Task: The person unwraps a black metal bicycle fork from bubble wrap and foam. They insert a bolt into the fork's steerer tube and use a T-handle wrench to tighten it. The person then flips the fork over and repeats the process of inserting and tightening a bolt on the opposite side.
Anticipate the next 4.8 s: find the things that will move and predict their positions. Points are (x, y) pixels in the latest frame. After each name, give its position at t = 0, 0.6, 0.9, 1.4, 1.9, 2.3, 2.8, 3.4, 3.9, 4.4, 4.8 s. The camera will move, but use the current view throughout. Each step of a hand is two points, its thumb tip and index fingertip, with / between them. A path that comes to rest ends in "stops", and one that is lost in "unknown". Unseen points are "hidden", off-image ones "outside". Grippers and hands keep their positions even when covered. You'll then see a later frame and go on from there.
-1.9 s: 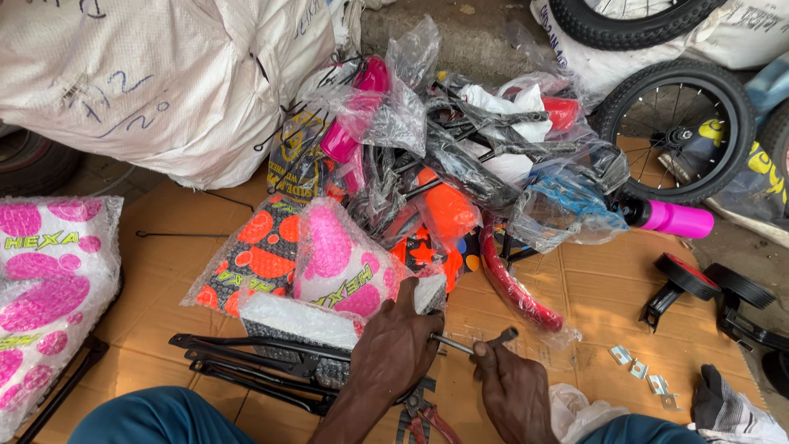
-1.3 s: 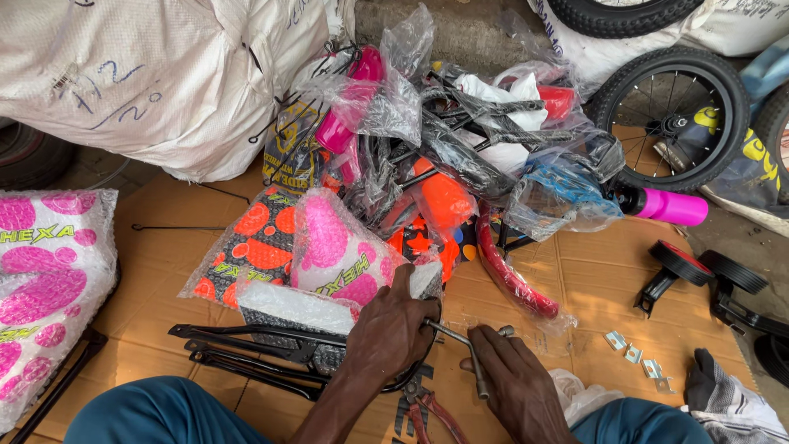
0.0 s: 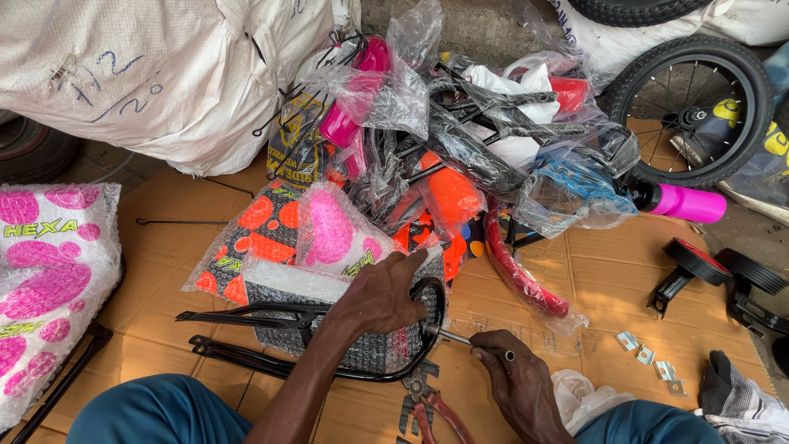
Y-shaped metal socket wrench: (486, 348) (480, 343) (481, 344) (481, 354) (479, 351) (478, 351) (476, 362) (481, 356) stops
left hand: (418, 313)/(417, 251) (419, 316)/(419, 252) (420, 322)/(419, 256) (418, 327)/(422, 261) (418, 327)/(420, 260) (440, 303)/(426, 260) (425, 328)/(423, 260) (422, 328)/(422, 263) (435, 297)/(428, 261) (424, 334)/(425, 264) (421, 330)/(423, 259)
right hand: (480, 354)/(478, 343) (482, 340)/(483, 329) (481, 355)/(478, 338) (487, 346)/(492, 328) (481, 340)/(478, 350) (486, 356)/(490, 329) (481, 356)/(504, 353) (484, 360)/(487, 377) (484, 366)/(487, 331) (486, 352)/(475, 374) (488, 379)/(484, 341)

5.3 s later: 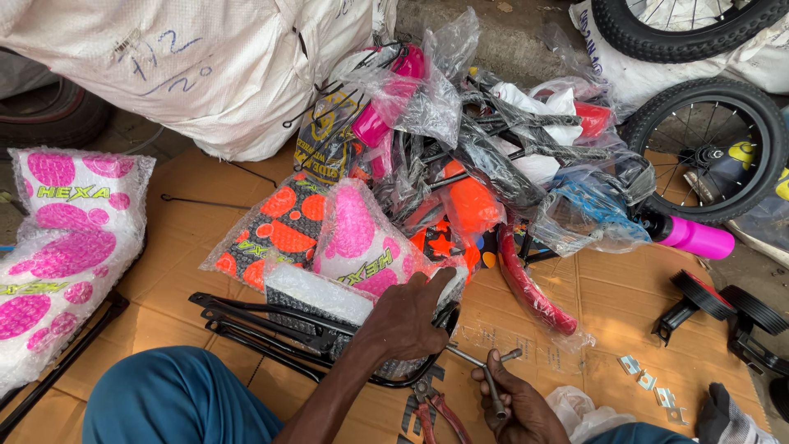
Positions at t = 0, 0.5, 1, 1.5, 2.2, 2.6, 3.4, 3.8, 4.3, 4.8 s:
Y-shaped metal socket wrench: (487, 368) (484, 371) (484, 373) (479, 369) (490, 372) (491, 366) (505, 381) (508, 370) (502, 358) (499, 360)
left hand: (436, 337)/(443, 267) (434, 335)/(428, 264) (440, 338)/(430, 275) (444, 326)/(434, 253) (462, 301)/(438, 269) (465, 299)/(427, 292) (470, 294)/(433, 281) (456, 278)/(432, 290) stops
right hand: (491, 354)/(481, 375) (481, 391)/(487, 357) (494, 355)/(477, 390) (471, 369)/(489, 355) (478, 376)/(480, 367) (469, 361)/(467, 359) (482, 354)/(470, 369) (477, 361)/(481, 338) (475, 347)/(473, 329) (471, 329)/(475, 352)

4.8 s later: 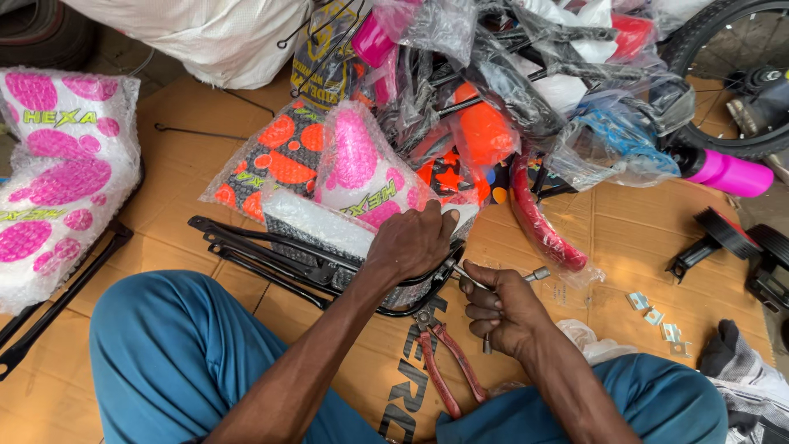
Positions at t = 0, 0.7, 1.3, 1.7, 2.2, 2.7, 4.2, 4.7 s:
black metal bicycle carrier frame: (324, 269) (417, 255) (450, 226) (469, 283) (459, 210) (408, 190) (419, 205) (419, 207)
bubble-wrapped seat pad with black base: (340, 242) (436, 227) (438, 201) (432, 272) (438, 222) (409, 218) (405, 218) (401, 217)
Y-shaped metal socket wrench: (496, 290) (520, 329) (529, 317) stops
left hand: (455, 216)/(430, 225) (501, 193)/(471, 143) (355, 169)/(348, 177) (480, 272)/(425, 196) (412, 198)/(422, 179) (340, 172)/(389, 170) (357, 176)/(330, 164) (354, 185)/(340, 158)
right hand: (471, 262)/(474, 285) (518, 298)/(521, 270) (544, 287)/(546, 227) (547, 227)/(494, 177) (510, 119)/(548, 26) (437, 190)/(463, 165) (432, 237)/(445, 218) (431, 226)/(440, 224)

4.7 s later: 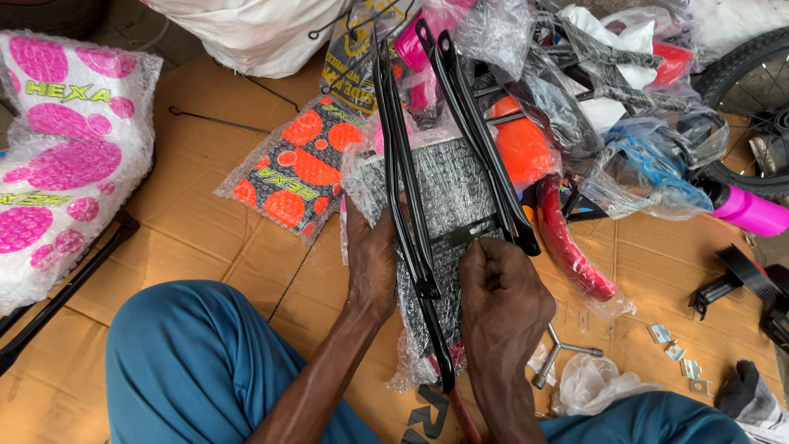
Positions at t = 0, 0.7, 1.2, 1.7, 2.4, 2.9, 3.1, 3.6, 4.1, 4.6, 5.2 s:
black metal bicycle carrier frame: (461, 232) (470, 237) (485, 238) (496, 237) (518, 242) (505, 239) (512, 251) (514, 253) (514, 253) (510, 253) (491, 240)
bubble-wrapped seat pad with black base: (441, 241) (443, 247) (444, 249) (448, 248) (476, 247) (472, 248) (479, 254) (478, 253) (471, 256) (470, 256) (460, 249)
left hand: (396, 203)/(380, 173) (400, 211)/(373, 177) (415, 214)/(395, 177) (428, 214)/(402, 179) (446, 258)/(426, 184) (445, 234)/(439, 207) (448, 229)/(441, 198) (446, 229)/(447, 205) (443, 233)/(434, 202) (437, 231)/(420, 197) (420, 229)/(398, 194)
right hand: (474, 253)/(483, 252) (474, 262)/(481, 248) (478, 254)/(484, 254) (490, 259)/(492, 258) (479, 277)/(478, 263) (465, 287)/(466, 277) (466, 303)/(461, 288) (466, 290)/(482, 269) (468, 295)/(482, 275) (470, 280)/(479, 256) (456, 272)/(464, 249)

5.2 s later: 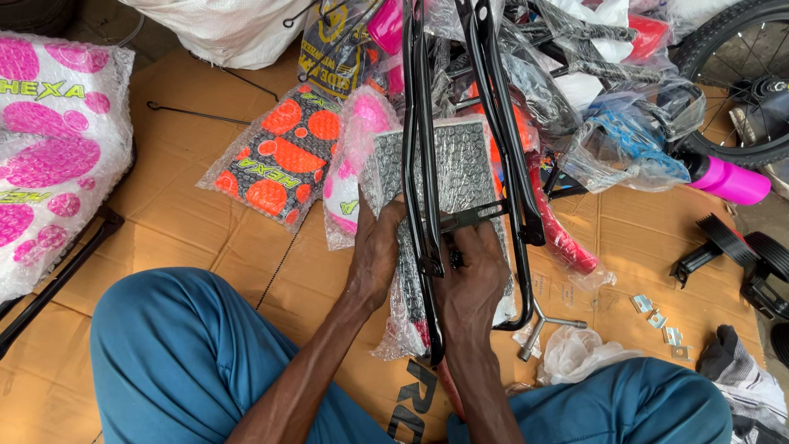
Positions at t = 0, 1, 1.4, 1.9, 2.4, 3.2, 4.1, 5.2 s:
black metal bicycle carrier frame: (471, 212) (445, 193) (456, 209) (463, 227) (448, 229) (458, 235) (465, 261) (471, 263)
bubble-wrapped seat pad with black base: (441, 222) (435, 217) (442, 225) (445, 236) (430, 221) (448, 243) (450, 265) (456, 270)
left hand: (400, 203)/(380, 171) (383, 174)/(378, 179) (402, 182)/(406, 190) (407, 181)/(409, 199) (383, 172)/(395, 179) (422, 180)/(416, 185) (420, 195)/(418, 185) (422, 201)/(408, 195)
right hand: (438, 245)/(445, 222) (558, 217)/(548, 204) (507, 177)/(515, 164) (519, 214)/(509, 196) (509, 218)/(501, 207) (502, 227)/(494, 218) (497, 275)/(479, 225) (513, 278)/(508, 242)

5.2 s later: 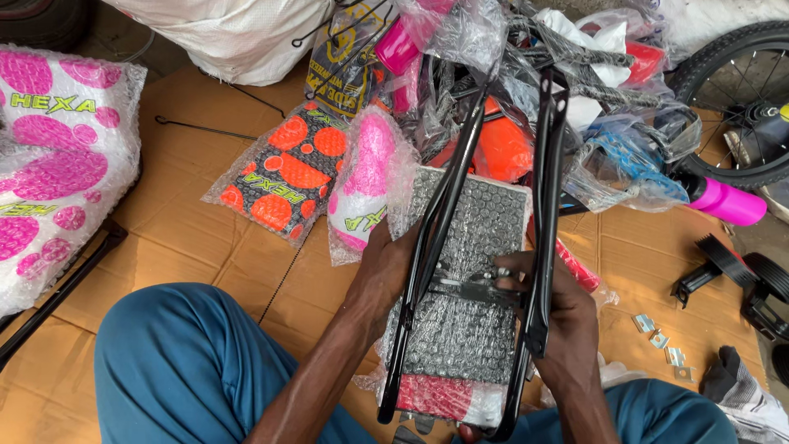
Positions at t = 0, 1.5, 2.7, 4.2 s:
black metal bicycle carrier frame: (473, 284) (443, 272) (459, 199) (441, 191)
bubble-wrapped seat pad with black base: (459, 291) (435, 277) (445, 188) (418, 185)
left hand: (424, 222)/(410, 215) (410, 254)/(400, 225) (426, 179)/(408, 148) (420, 161)/(409, 153)
right hand: (515, 299)/(510, 263) (504, 269)/(515, 246) (495, 224)/(482, 196) (421, 220)/(421, 196)

